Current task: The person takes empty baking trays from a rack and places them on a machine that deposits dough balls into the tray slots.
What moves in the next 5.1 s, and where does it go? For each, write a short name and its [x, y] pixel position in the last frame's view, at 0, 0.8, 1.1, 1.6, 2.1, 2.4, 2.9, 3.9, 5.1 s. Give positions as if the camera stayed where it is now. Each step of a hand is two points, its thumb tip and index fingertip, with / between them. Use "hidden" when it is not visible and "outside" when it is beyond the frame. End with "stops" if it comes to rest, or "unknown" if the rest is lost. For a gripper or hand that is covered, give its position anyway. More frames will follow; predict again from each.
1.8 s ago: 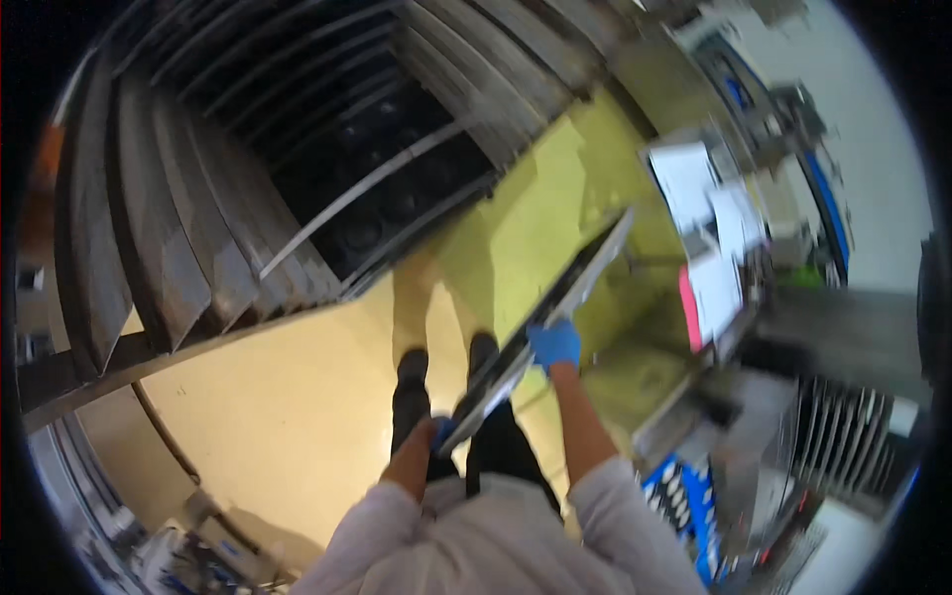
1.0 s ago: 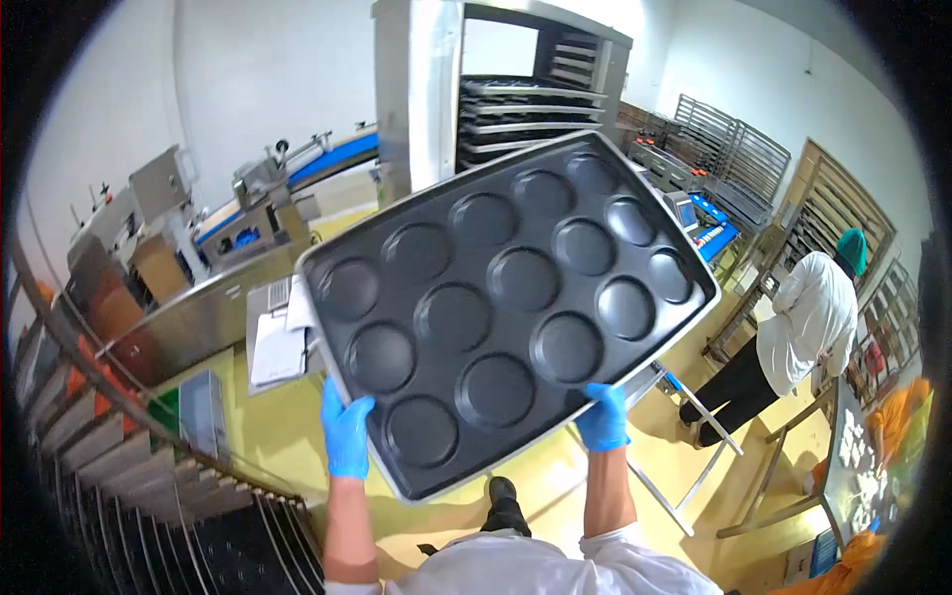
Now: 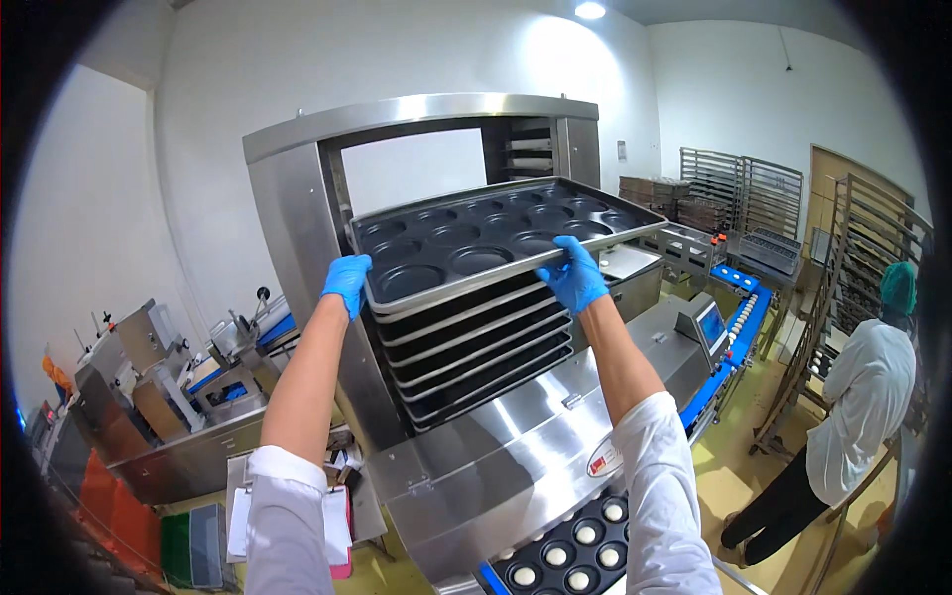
black baking tray with round slots: [498, 238] [479, 218] [471, 259] hidden hidden hidden hidden hidden hidden
left hand: [367, 263]/[368, 267] [392, 231]/[407, 214] unknown
right hand: [557, 239]/[554, 243] [451, 386]/[441, 366] outside outside outside/[653, 588] [651, 574]/[678, 562] [679, 541]/[700, 528] [637, 551]/[655, 533] outside

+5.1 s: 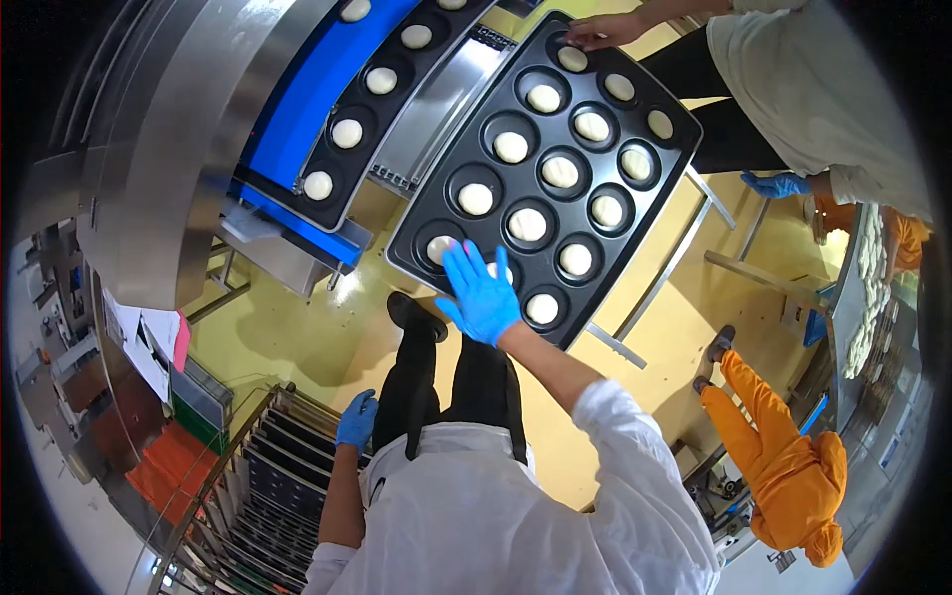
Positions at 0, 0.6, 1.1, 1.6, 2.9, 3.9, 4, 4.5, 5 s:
black baking tray with round slots: hidden hidden hidden hidden [299, 473] [254, 439] [256, 441] [226, 433] [80, 430]
left hand: [373, 401]/[371, 394] [374, 419]/[373, 413] [401, 402]/[399, 395] [397, 407]/[392, 399] [413, 508]/[416, 502] [381, 439]/[385, 437] [381, 435]/[385, 433] [362, 444]/[370, 440] [187, 500]/[199, 498]
right hand: [441, 304]/[452, 253] [471, 184]/[495, 146] [500, 138]/[506, 130] [525, 101]/[534, 91] [300, 456]/[303, 450] [262, 488]/[240, 470] [262, 487]/[239, 470] [246, 506]/[224, 492] [236, 474]/[191, 414]

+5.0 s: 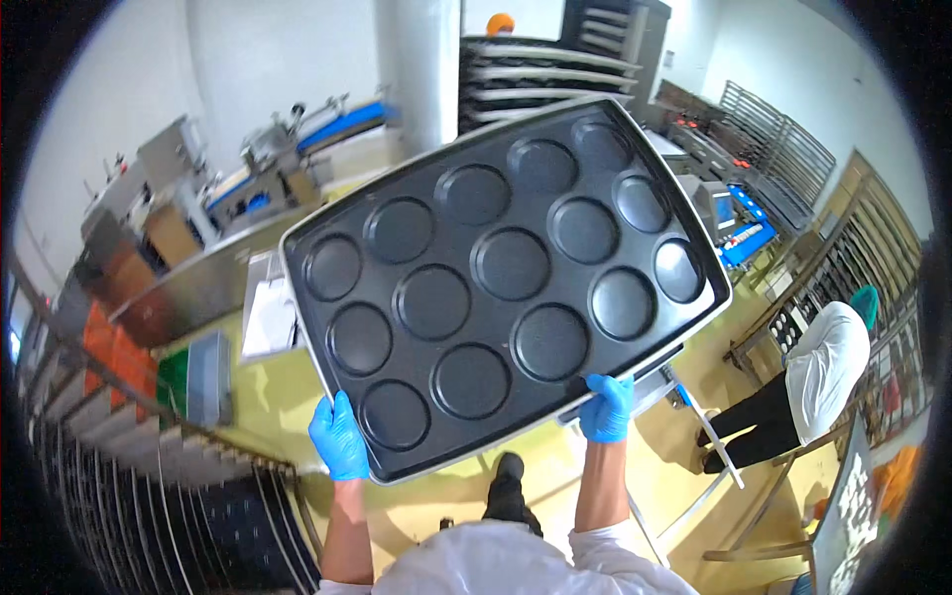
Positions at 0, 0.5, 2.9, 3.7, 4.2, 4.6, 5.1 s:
black baking tray with round slots: [509, 268] [626, 102] hidden hidden hidden hidden hidden
left hand: [342, 393]/[350, 407] [487, 91]/[476, 104] [495, 158]/[503, 134] [426, 482]/[422, 467] [434, 495]/[429, 480] stops
right hand: [594, 378]/[607, 343] [665, 160]/[667, 166] [564, 455]/[584, 441] [641, 410]/[663, 406] [675, 390]/[687, 387] [679, 393]/[683, 393] [675, 372]/[682, 364]

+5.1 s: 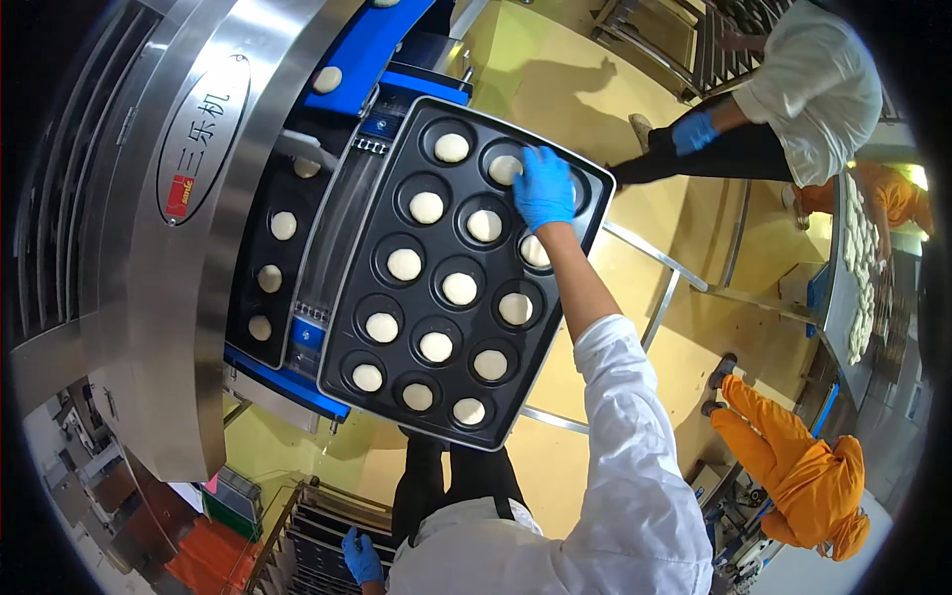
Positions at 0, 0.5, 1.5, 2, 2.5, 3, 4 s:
left hand: [364, 538]/[354, 528] [369, 539]/[362, 532] [366, 532]/[358, 523] [369, 530]/[363, 521] [365, 532]/[360, 523] [360, 536]/[356, 529] [379, 529]/[375, 521]
right hand: [517, 175]/[524, 152] [491, 158]/[507, 142] [469, 219]/[471, 207] [453, 285]/[462, 265] [436, 351]/[439, 328] [427, 386]/[424, 362] [499, 363]/[505, 340]

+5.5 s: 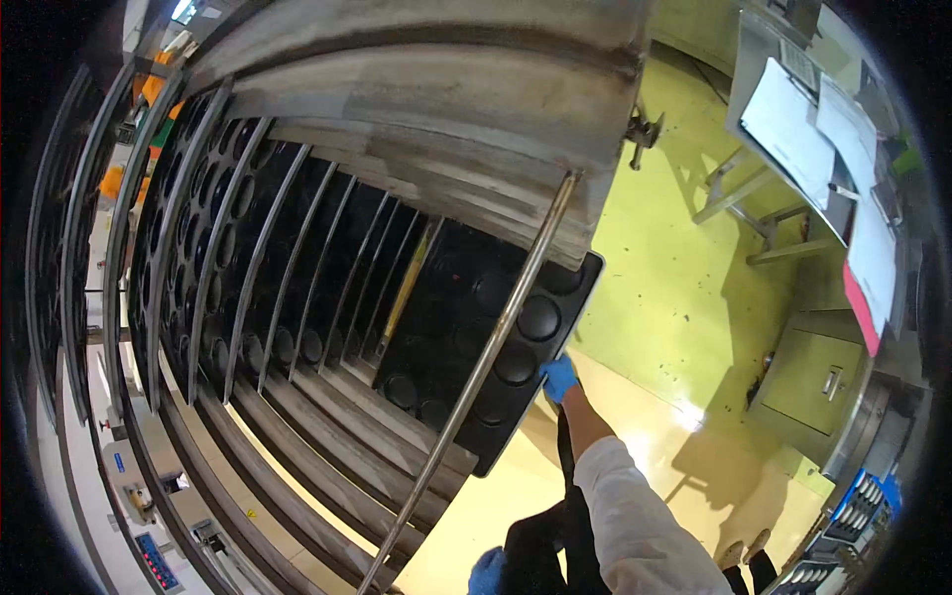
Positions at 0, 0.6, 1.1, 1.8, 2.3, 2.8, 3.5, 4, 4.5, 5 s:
black baking tray with round slots: [479, 339] [683, 432] [770, 475] hidden hidden hidden hidden hidden hidden hidden
left hand: [501, 554]/[506, 548] [552, 521]/[548, 525] outside [820, 573]/[798, 586] unknown
right hand: [539, 367]/[541, 354] [660, 551]/[684, 535] outside unknown

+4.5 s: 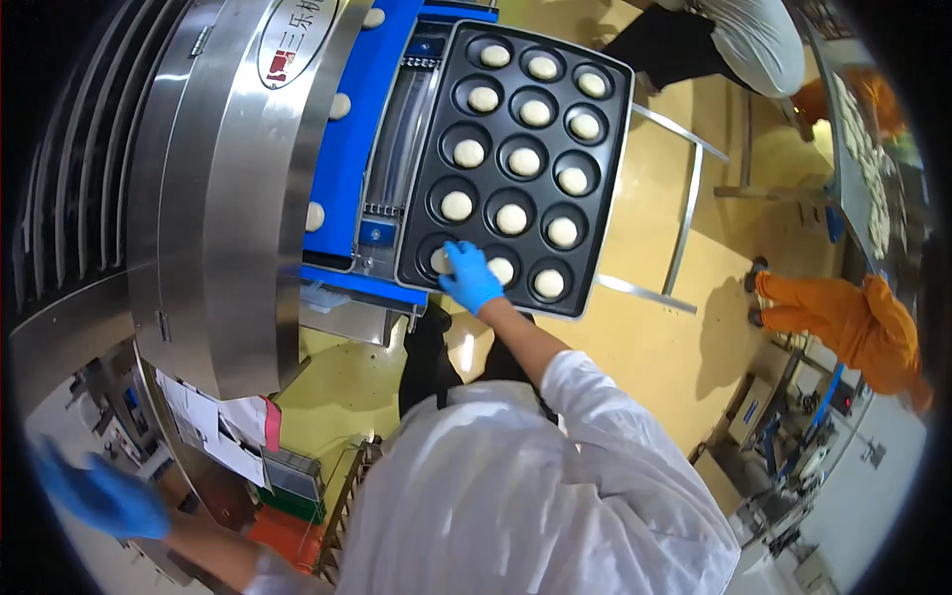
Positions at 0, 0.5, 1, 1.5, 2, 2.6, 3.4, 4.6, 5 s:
right hand: [446, 276]/[448, 247] [453, 210]/[461, 191] [466, 159]/[472, 147] [470, 159]/[466, 153] [504, 112]/[514, 95] [520, 128]/[516, 109] [525, 77]/[521, 64] [548, 233]/[559, 215] [596, 197]/[617, 188]

